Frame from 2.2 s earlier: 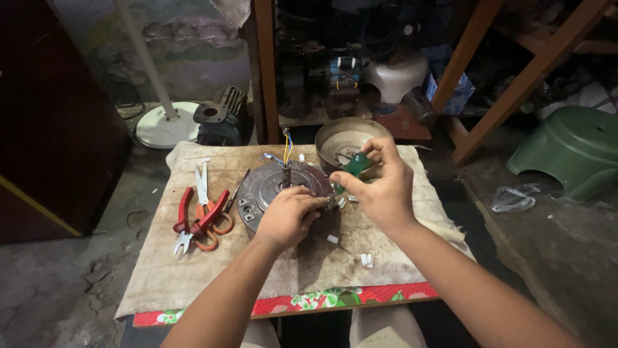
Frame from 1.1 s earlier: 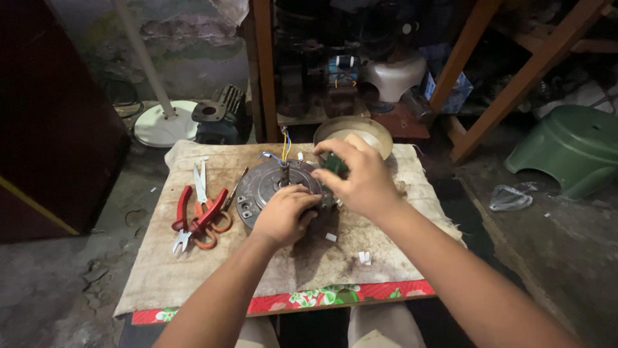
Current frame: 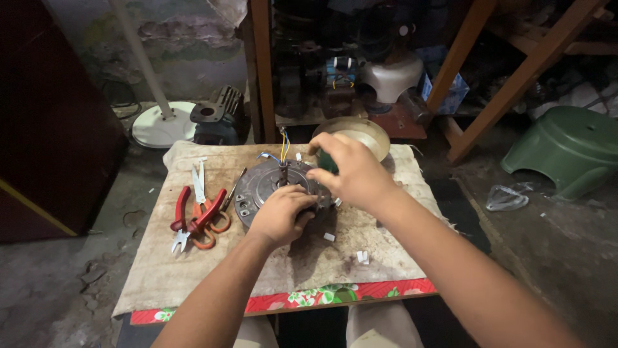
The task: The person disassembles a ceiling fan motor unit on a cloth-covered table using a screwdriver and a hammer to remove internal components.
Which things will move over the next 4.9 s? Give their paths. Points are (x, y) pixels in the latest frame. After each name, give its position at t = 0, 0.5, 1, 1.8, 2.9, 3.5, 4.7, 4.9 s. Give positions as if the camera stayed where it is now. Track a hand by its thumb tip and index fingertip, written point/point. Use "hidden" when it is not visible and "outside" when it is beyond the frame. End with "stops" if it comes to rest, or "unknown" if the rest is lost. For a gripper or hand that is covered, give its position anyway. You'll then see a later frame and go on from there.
round dark fan motor with wires: (283, 197) (282, 198) (281, 198) (281, 198) (283, 197) (287, 197) (278, 186) (271, 181)
green-handled screwdriver: (326, 166) (321, 167) (323, 163) (336, 165) (349, 211) (352, 216) (348, 196) (348, 195)
left hand: (308, 219)/(316, 201) (309, 217)/(316, 197) (308, 217)/(316, 196) (308, 219)/(318, 194) (295, 190)/(264, 147) (302, 182)/(256, 169) (275, 162)/(250, 162) (259, 149)/(242, 158)
right hand: (311, 174)/(316, 150) (305, 176)/(305, 150) (310, 174)/(312, 147) (324, 160)/(338, 139) (346, 218)/(345, 207) (346, 218)/(345, 206) (356, 203)/(352, 197) (357, 202)/(353, 197)

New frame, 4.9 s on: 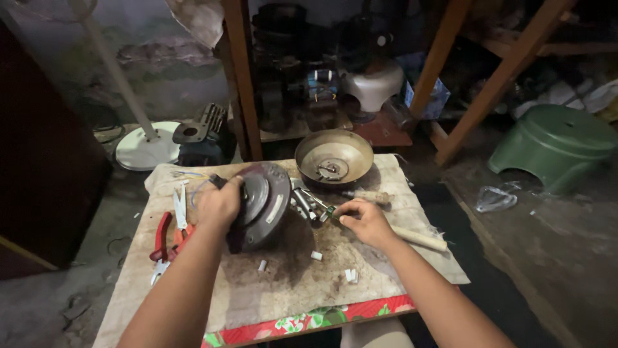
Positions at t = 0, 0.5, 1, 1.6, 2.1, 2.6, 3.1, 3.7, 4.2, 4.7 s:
round dark fan motor with wires: (253, 206) (269, 200) (264, 220) (267, 221) stops
left hand: (239, 174)/(222, 184) (256, 171)/(241, 172) (282, 203)/(259, 168) (282, 195)/(254, 190) (283, 194)/(265, 189) (290, 199)/(267, 182) stops
right hand: (343, 221)/(339, 215) (341, 219)/(337, 214) (339, 219)/(335, 214) (340, 222)/(336, 216) (338, 223)/(334, 217) (338, 172)/(332, 167) (337, 185)/(337, 178) (336, 159)/(331, 152) (326, 183)/(322, 177) (326, 188)/(326, 179)

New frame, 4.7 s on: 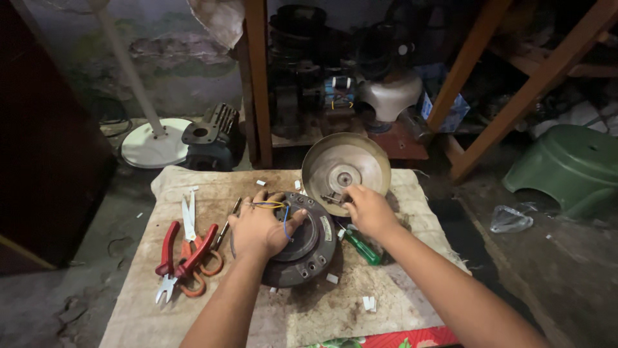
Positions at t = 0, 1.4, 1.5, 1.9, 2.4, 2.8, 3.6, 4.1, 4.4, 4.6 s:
small metal screw: hidden (358, 179) (361, 178) (359, 183) (313, 260) (311, 263) stops
left hand: (306, 215)/(281, 196) (306, 216)/(280, 198) (305, 215)/(280, 197) (305, 215)/(278, 196) (303, 216)/(278, 199) (305, 217)/(278, 204) (307, 217)/(274, 209) (306, 219)/(275, 210) (308, 220)/(273, 211) (307, 218)/(275, 206)
right hand: (345, 205)/(346, 195) (357, 187)/(351, 175) (363, 185)/(355, 169) (363, 189)/(354, 175) (322, 264)/(316, 255) (317, 265)/(311, 259) (315, 272)/(312, 264) (319, 273)/(317, 265) (316, 273)/(318, 265) (315, 272)/(321, 269)

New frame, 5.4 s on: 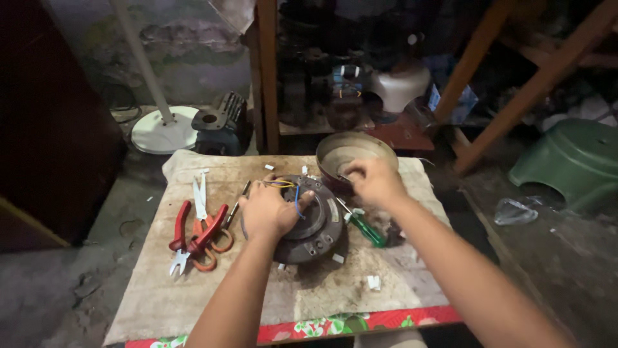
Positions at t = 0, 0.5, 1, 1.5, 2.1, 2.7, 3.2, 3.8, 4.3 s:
small metal screw: hidden hidden hidden hidden (335, 197) (344, 219) (325, 222) (279, 229) (274, 238)
left hand: (313, 196)/(283, 181) (315, 197)/(285, 181) (315, 195)/(287, 179) (314, 196)/(284, 179) (314, 200)/(292, 176) (306, 191)/(262, 172) (313, 188)/(277, 173) (312, 200)/(266, 167) (278, 188)/(268, 183)
right hand: (352, 178)/(347, 174) (348, 184)/(351, 173) (369, 170)/(368, 164) (347, 185)/(344, 177) (344, 190)/(336, 193) (347, 215)/(341, 223) (331, 216)/(329, 220) (281, 227)/(282, 222) (277, 239)/(281, 233)

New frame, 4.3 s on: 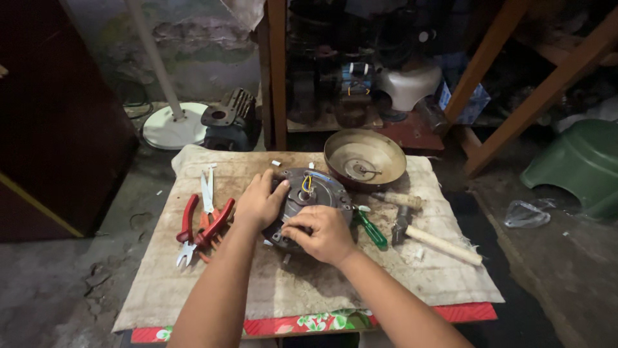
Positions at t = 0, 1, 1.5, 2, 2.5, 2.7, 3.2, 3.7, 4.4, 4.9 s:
green-handled screwdriver: (366, 224) (366, 224) (366, 224) (366, 224) (366, 224) (366, 224) (366, 224) (366, 224) (367, 214) (367, 207)
small metal screw: (281, 232) (284, 237) (291, 234) stops
left hand: (285, 184)/(276, 178) (285, 184)/(276, 178) (279, 180)/(266, 176) (272, 177)/(261, 176) (271, 177)/(262, 175) (272, 179)/(262, 174) (272, 182)/(257, 174) (272, 182)/(261, 179) (270, 183)/(260, 179) (271, 183)/(255, 174)
right hand: (283, 233)/(287, 227) (292, 242)/(290, 235) (299, 237)/(298, 230) (302, 235)/(300, 225) (296, 232)/(302, 227) (295, 235)/(304, 228) (306, 231)/(304, 228) (301, 235)/(301, 231) (320, 216)/(321, 213) (375, 222)/(383, 207)

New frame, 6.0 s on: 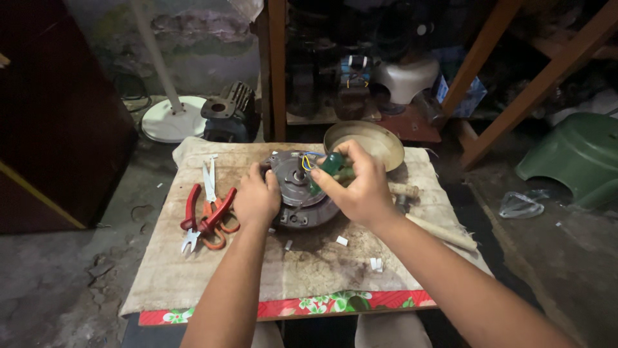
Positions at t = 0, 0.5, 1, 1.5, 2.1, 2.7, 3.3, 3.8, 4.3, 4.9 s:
green-handled screwdriver: (322, 177) (320, 181) (322, 181) (322, 203) (305, 182) (302, 178) (292, 175) (298, 175) (305, 172) (297, 177)
right hand: (314, 172)/(330, 160) (312, 179)/(331, 165) (316, 179)/(335, 166) (305, 210)/(326, 191) (290, 181)/(293, 148) (290, 178)/(282, 154) (284, 178)/(280, 152) (293, 179)/(290, 152) (287, 174)/(303, 141) (291, 178)/(287, 156)

